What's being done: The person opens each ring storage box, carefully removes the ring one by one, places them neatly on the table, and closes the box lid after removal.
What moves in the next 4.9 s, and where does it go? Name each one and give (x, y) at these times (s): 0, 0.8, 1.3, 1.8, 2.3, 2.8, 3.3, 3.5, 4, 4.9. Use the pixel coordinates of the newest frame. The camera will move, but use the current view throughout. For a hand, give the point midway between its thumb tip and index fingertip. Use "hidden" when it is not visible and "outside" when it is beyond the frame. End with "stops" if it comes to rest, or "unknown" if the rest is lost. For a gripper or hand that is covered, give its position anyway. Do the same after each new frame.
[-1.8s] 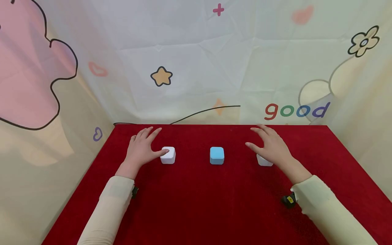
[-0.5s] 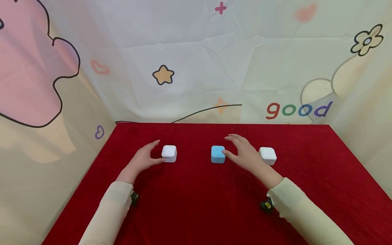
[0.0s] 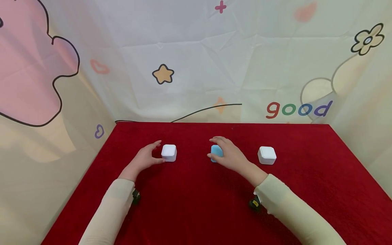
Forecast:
right hand: (211, 146) (196, 149) (189, 150) (183, 152) (180, 150) (178, 148) (175, 148) stops

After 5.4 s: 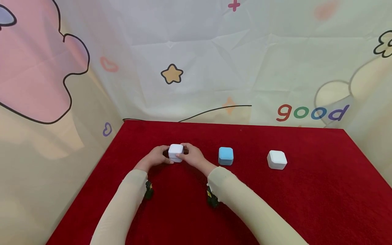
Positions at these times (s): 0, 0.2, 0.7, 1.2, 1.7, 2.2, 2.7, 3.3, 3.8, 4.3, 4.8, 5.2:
right hand: (182, 148) (182, 147) (182, 146) (182, 144) (182, 144) (183, 142) (184, 141) (184, 141) (185, 140) (189, 144) (184, 150) (182, 152)

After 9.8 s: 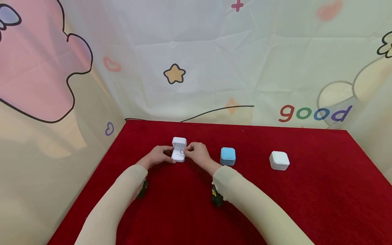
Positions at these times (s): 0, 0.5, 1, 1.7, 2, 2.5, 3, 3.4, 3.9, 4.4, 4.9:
small silver ring: (182, 152) (182, 152) (181, 153) (178, 156) (177, 158) (174, 164) (173, 168) (171, 170) (170, 173) (169, 176) (168, 178)
right hand: (187, 150) (187, 150) (186, 151) (184, 155) (182, 157) (179, 161) (179, 164) (177, 167) (176, 170) (176, 172) (174, 174)

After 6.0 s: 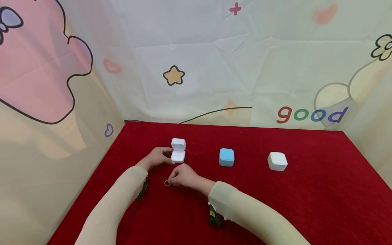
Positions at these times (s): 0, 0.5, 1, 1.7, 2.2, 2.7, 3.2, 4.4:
right hand: (173, 178) (173, 179) (173, 179) (173, 179) (173, 179) (172, 179) (171, 176) (179, 152)

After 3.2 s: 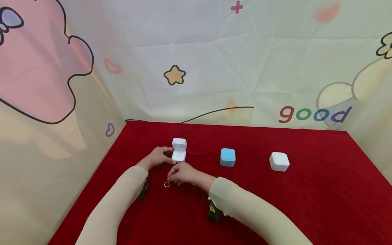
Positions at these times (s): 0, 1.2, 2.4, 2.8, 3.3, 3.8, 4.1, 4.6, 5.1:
right hand: (172, 176) (180, 152) (187, 138) (188, 140) (186, 141) (185, 142) (186, 143) (185, 145) (183, 147)

